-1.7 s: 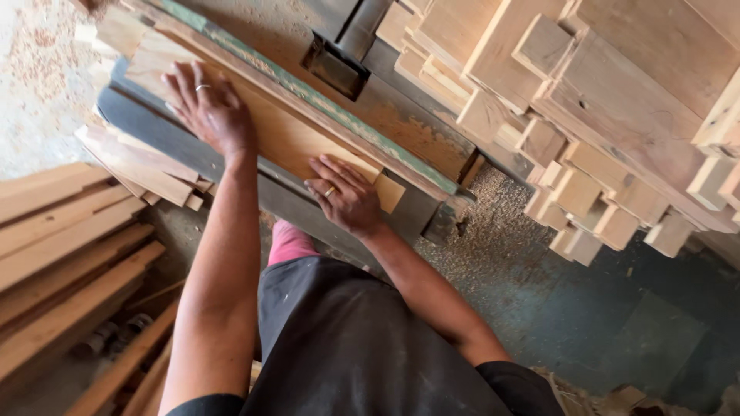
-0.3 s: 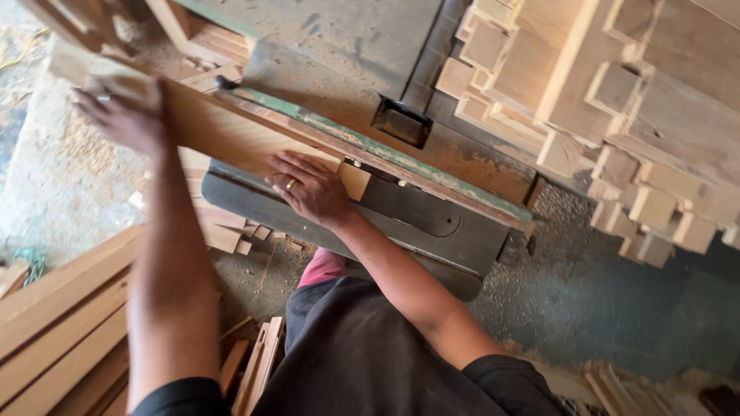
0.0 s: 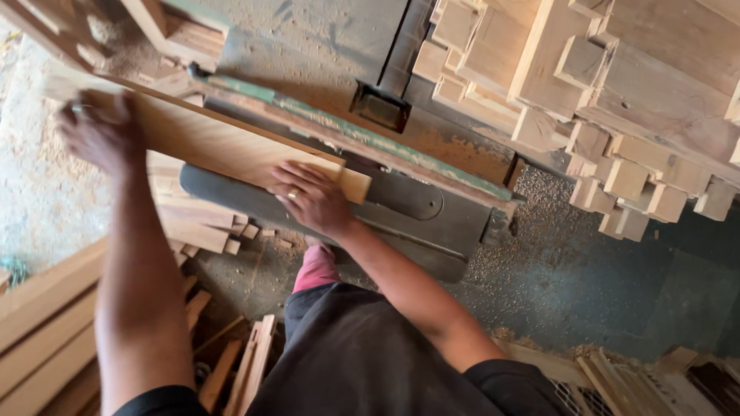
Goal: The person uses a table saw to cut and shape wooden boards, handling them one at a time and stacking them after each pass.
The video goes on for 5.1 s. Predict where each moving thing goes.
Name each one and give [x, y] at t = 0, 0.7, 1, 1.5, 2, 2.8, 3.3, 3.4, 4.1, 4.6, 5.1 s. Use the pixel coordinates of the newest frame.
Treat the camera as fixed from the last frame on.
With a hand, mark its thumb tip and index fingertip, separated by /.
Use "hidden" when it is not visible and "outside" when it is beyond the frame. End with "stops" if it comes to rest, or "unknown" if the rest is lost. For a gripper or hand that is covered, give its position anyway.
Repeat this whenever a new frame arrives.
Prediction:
long pale tenoned board: [210, 139] [489, 217] [464, 199] [367, 162] [238, 112] [87, 88] [94, 194] [106, 192] [186, 198] [118, 114] hidden
left hand: [127, 93]/[81, 96] [431, 189]/[403, 179] [401, 164]/[371, 158] [294, 125]/[263, 115] [155, 63]/[118, 53] [6, 90]/[44, 79] outside outside [185, 190]/[187, 215] [264, 206]/[264, 211] [171, 169]/[171, 162]
right hand: [280, 196]/[276, 187] [520, 257]/[527, 248] [505, 243]/[510, 235] [423, 213]/[426, 206] [283, 162]/[289, 156] [161, 207]/[161, 195] [239, 273]/[241, 263] [226, 287]/[231, 279] [340, 207]/[326, 212] [352, 212]/[340, 214] [416, 214]/[397, 213]

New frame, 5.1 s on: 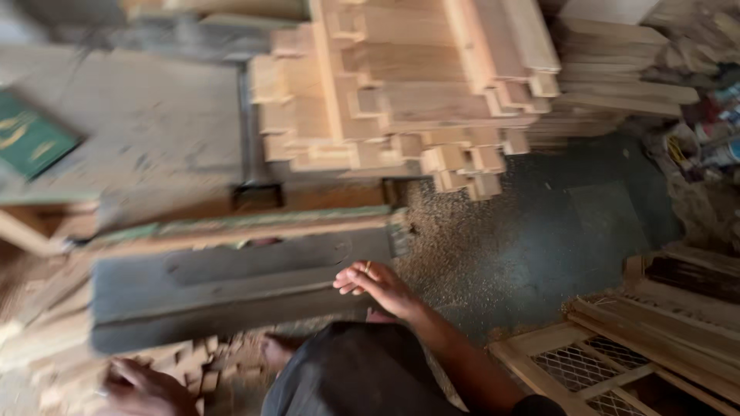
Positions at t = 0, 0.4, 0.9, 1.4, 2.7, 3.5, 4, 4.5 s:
reddish tenoned board: [490, 42] [490, 42] outside hidden [431, 268] [367, 229] [344, 231] [318, 235]
left hand: [140, 342]/[138, 337] [508, 123]/[503, 111] [527, 44]/[534, 27] unknown
right hand: [355, 271]/[343, 279] [485, 216]/[463, 221] [547, 195]/[526, 197] [546, 205]/[554, 171] [483, 270]/[470, 245] [414, 245]/[402, 227] [396, 246]/[381, 229] [367, 246]/[351, 230]

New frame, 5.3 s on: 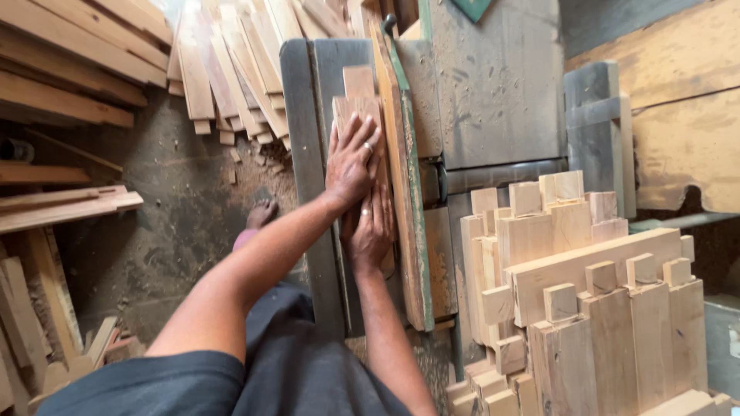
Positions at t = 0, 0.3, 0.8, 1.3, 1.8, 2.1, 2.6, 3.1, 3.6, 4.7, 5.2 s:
reddish tenoned board: [364, 168] [363, 136] [359, 68] [365, 93] [406, 319] [411, 292] [407, 173] [395, 57] [317, 74] [260, 165] [285, 34]
left hand: [380, 153]/[379, 130] [381, 126]/[380, 104] [376, 56]/[374, 35] [364, 83]/[372, 54] [406, 325]/[415, 308] [421, 291]/[425, 285] [423, 173]/[425, 168] [410, 50]/[400, 13] [315, 6]/[347, 11] [262, 155]/[263, 162] [295, 148]/[282, 165]
right hand: [349, 201]/[370, 183] [350, 177]/[370, 159] [348, 108]/[367, 94] [349, 134]/[362, 119] [382, 362]/[395, 348] [392, 332]/[404, 319] [387, 217]/[401, 202] [385, 92]/[397, 79] [365, 183]/[371, 172] [261, 198]/[264, 215] [310, 211]/[306, 210]

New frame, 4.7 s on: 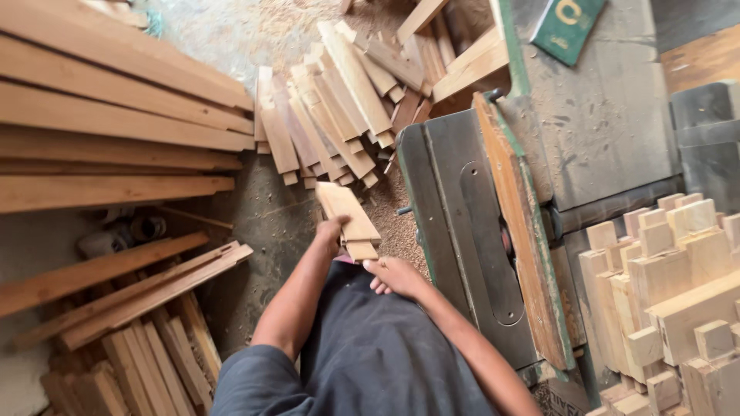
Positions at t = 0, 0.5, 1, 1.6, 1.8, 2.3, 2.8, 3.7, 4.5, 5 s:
reddish tenoned board: [348, 220] [338, 81] stops
pale tenoned board with dark knots: outside outside outside outside outside outside outside [524, 332] [509, 261] [501, 207]
left hand: [349, 211]/[348, 215] [375, 196]/[364, 213] [378, 241]/[366, 240] outside/[615, 412] outside outside outside [506, 315]/[477, 326] [488, 246]/[461, 265] [471, 195]/[446, 214]
right hand: [368, 262]/[370, 274] [417, 269]/[409, 265] [441, 302]/[432, 292] outside outside outside outside [497, 363]/[508, 344] [490, 299]/[498, 280] [488, 245]/[493, 229]

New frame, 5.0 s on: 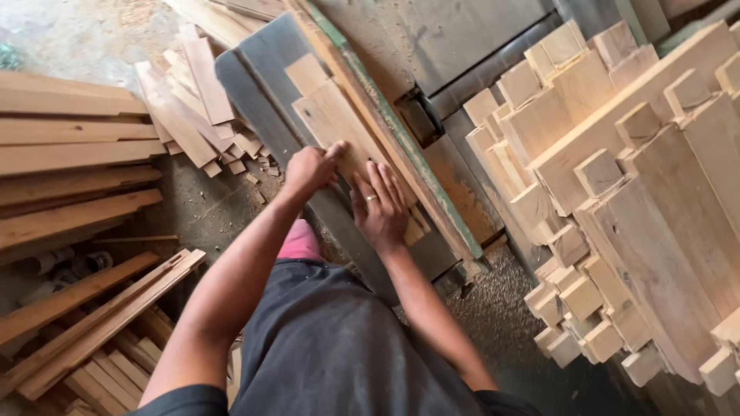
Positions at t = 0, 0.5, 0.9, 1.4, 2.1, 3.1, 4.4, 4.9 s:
pale tenoned board with dark knots: [354, 148] [335, 92] [303, 45] [293, 39] [439, 262] [320, 90] hidden hidden
left hand: [342, 144]/[334, 170] [323, 104]/[313, 134] [294, 67]/[285, 98] [280, 52]/[270, 81] [421, 251]/[409, 273] [321, 103]/[316, 136] [201, 62]/[198, 71] [281, 144]/[269, 143]
right hand: [356, 189]/[358, 171] [332, 147]/[335, 130] [303, 109]/[306, 94] [292, 107]/[293, 92] [426, 286]/[434, 284] [325, 140]/[330, 140] [253, 185]/[256, 182] [509, 253]/[495, 256]

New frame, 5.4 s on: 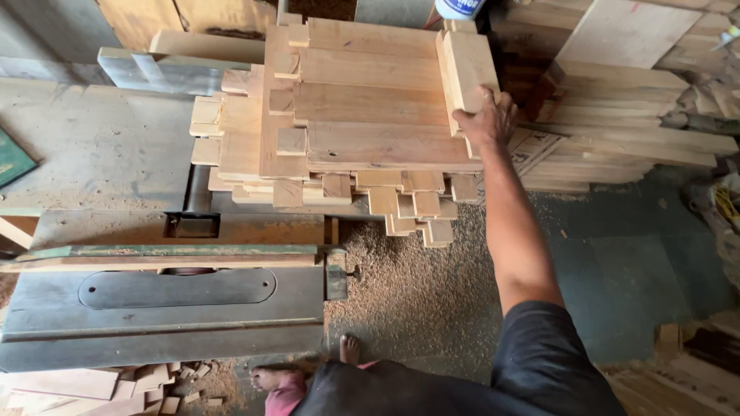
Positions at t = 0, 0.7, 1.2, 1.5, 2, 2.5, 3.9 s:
short pale tenoned board: [472, 75] [273, 315] [323, 326] [305, 306] [260, 308] [220, 312] [104, 292]
right hand: [455, 120]/[481, 92] [343, 388]/[321, 340] [369, 353]/[355, 328] [345, 323]/[343, 308] [300, 321]/[292, 309] [287, 328]/[274, 313] [175, 325]/[163, 311]

